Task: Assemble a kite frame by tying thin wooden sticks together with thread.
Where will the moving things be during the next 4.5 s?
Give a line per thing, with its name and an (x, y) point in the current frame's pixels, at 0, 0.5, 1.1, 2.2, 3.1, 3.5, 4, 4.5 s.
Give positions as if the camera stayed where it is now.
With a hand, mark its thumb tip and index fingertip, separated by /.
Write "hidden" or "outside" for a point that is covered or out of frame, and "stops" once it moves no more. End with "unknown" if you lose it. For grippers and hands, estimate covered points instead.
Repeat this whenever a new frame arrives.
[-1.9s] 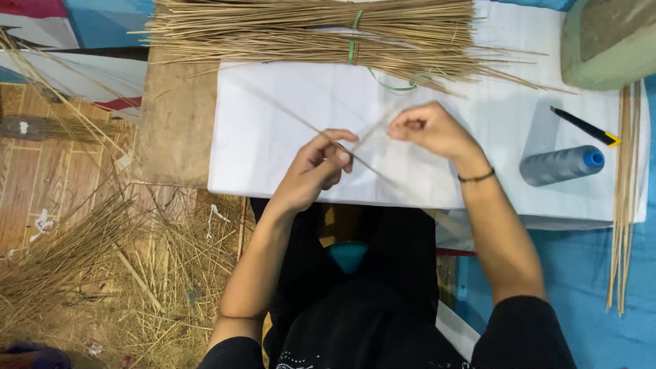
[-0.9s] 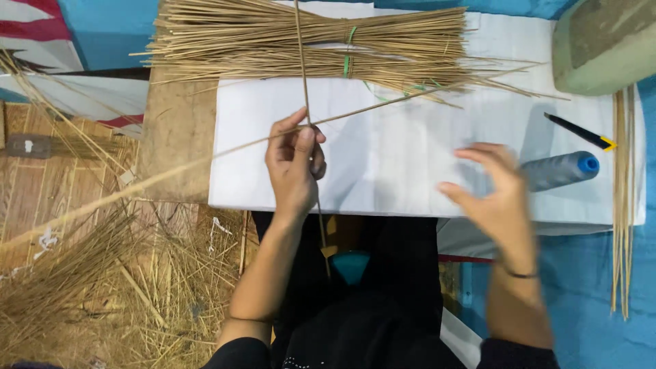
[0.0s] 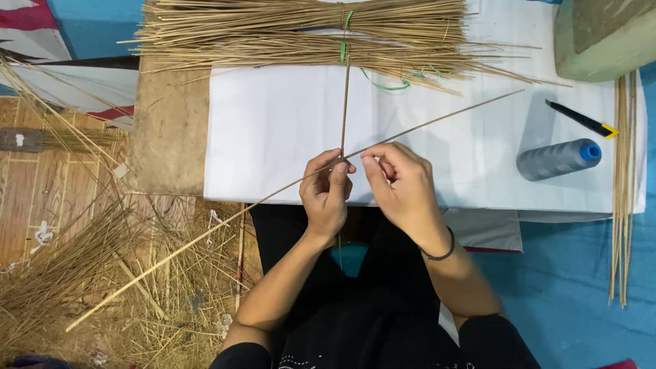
crossed wooden stick kite frame: (342, 158) (341, 158) (346, 158) (354, 160) (348, 159) (353, 161) stops
left hand: (342, 165)/(341, 152) (340, 166)/(340, 153) (344, 166)/(347, 151) (353, 168)/(355, 156) (345, 166)/(349, 158) (349, 167)/(349, 154) (351, 169)/(353, 156) (353, 170)/(356, 157)
right hand: (367, 157)/(362, 156) (365, 166)/(352, 163) (375, 162)/(366, 150) (363, 152)/(347, 150) (387, 184)/(371, 183) (403, 196)/(401, 192) (369, 178)/(361, 166) (383, 168)/(368, 169)

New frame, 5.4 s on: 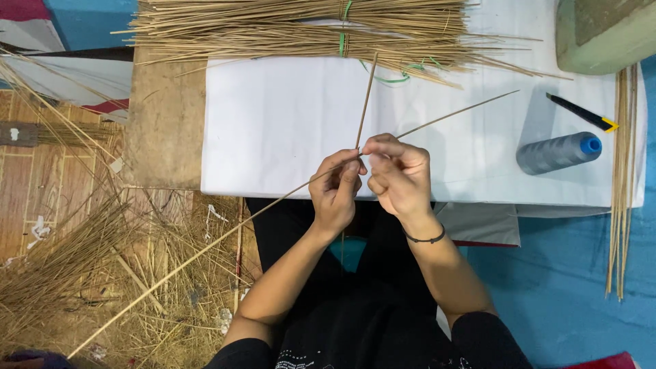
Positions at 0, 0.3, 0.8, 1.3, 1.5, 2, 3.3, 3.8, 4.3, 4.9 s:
crossed wooden stick kite frame: (358, 155) (358, 155) (361, 155) (365, 158) (365, 159) (353, 153) (289, 89) (299, 109) (291, 113) (298, 120)
left hand: (356, 164)/(358, 152) (356, 163)/(359, 149) (357, 162)/(361, 151) (360, 167)/(364, 156) (360, 167)/(365, 157) (349, 161)/(351, 151) (286, 91)/(289, 75) (298, 112)/(304, 120) (291, 115)/(291, 102) (303, 121)/(305, 117)
right hand: (373, 157)/(367, 151) (363, 148)/(361, 136) (370, 147)/(363, 138) (367, 148)/(358, 144) (366, 149)/(357, 146) (369, 152)/(349, 156) (431, 149)/(423, 157) (578, 112)/(578, 97) outside (578, 109)/(575, 98)

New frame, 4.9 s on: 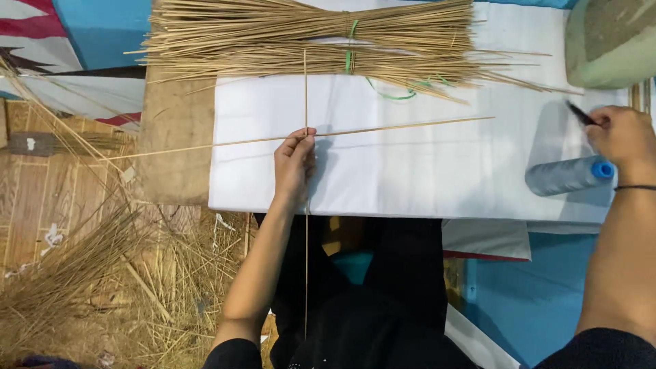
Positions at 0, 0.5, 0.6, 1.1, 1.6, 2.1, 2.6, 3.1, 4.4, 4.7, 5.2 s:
crossed wooden stick kite frame: (306, 135) (315, 140) (316, 142) (314, 149) (315, 153) (314, 153) (308, 148) (313, 132) (334, 142) stops
black and yellow utility knife: (592, 123) (576, 120) (569, 119) (364, 148) (349, 162) (354, 149) (368, 190) (456, 162) stops
left hand: (312, 137)/(314, 133) (327, 141)/(324, 141) (328, 144)/(325, 142) (325, 149)/(324, 161) (329, 154)/(325, 155) (327, 156)/(324, 155) (324, 147)/(320, 153) (314, 145)/(308, 129) (332, 152)/(334, 147) (329, 152)/(331, 147) (327, 151)/(332, 146)
right hand: (593, 127)/(590, 116) (584, 134)/(575, 104) (547, 138)/(536, 107) (375, 153)/(361, 140) (358, 165)/(348, 159) (364, 154)/(355, 150) (362, 199)/(359, 181) (423, 180)/(424, 167) (344, 143)/(341, 144) (340, 143)/(336, 144) (337, 139)/(333, 141)

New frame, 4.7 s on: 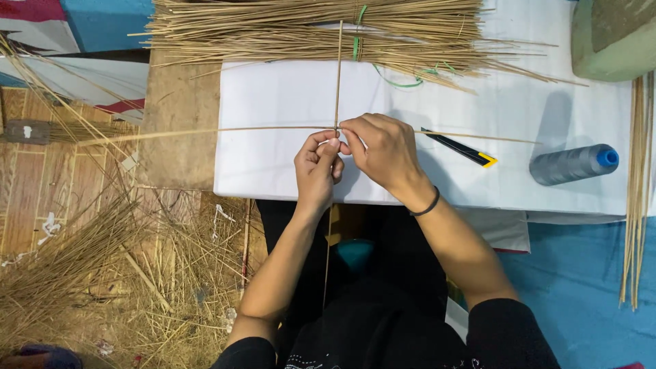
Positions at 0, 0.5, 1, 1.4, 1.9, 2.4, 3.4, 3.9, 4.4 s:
crossed wooden stick kite frame: (336, 128) (336, 127) (334, 129) (334, 124) (337, 129) (336, 128) (325, 97) (331, 85) (331, 88)
left hand: (335, 139)/(337, 134) (332, 138)/(337, 134) (331, 138)/(335, 136) (331, 133)/(336, 131) (335, 137)/(336, 135) (334, 137)/(336, 136) (325, 106)/(326, 104) (327, 91)/(332, 94) (326, 92)/(333, 92)
right hand: (347, 129)/(343, 130) (344, 125)/(340, 127) (340, 131)/(340, 133) (342, 121)/(341, 125) (344, 126)/(349, 132) (342, 124)/(348, 132) (358, 153)/(357, 147) (337, 197)/(338, 191) (335, 200)/(336, 193)

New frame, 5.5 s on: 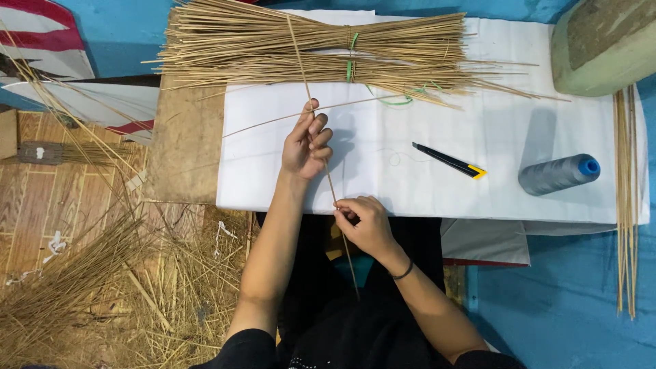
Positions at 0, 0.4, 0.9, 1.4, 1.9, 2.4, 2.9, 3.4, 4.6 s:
crossed wooden stick kite frame: (312, 110) (292, 103) (312, 67) (290, 143) (338, 272) (305, 266) (255, 85) (335, 91) (333, 94)
left hand: (311, 116)/(315, 103) (294, 112)/(292, 92) (324, 172)/(330, 156) (310, 171)/(320, 154) (375, 204)/(382, 201) (367, 207)/(373, 206) (301, 116)/(300, 108) (337, 127)/(341, 119) (335, 111)/(337, 92)
right hand: (335, 209)/(335, 207) (356, 191)/(349, 184) (423, 130)/(411, 123) (416, 135)/(403, 136) (390, 147)/(378, 152) (424, 131)/(416, 129) (385, 197)/(375, 185) (338, 234)/(337, 233) (366, 242)/(364, 234)

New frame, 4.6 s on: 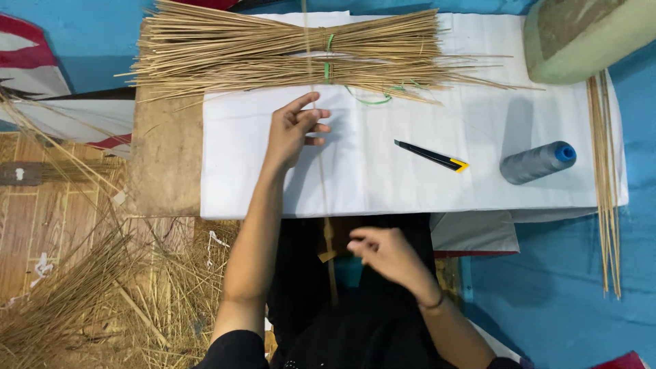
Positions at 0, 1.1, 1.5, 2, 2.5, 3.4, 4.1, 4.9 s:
crossed wooden stick kite frame: (313, 97) (279, 112) stops
black and yellow utility knife: (433, 156) (433, 156) (440, 154) (482, 91) stops
left hand: (316, 114)/(316, 95) (284, 141)/(277, 127) (285, 141)/(279, 128) (283, 140)/(279, 129) (282, 140)/(278, 130) (285, 135)/(282, 129) (383, 151)/(381, 158) (356, 153)/(361, 160)
right hand: (356, 243)/(353, 235) (444, 128)/(446, 123) (443, 158)/(439, 151) (485, 93)/(485, 87) (429, 90)/(428, 88) (448, 94)/(446, 92) (413, 178)/(410, 178) (369, 172)/(365, 158)

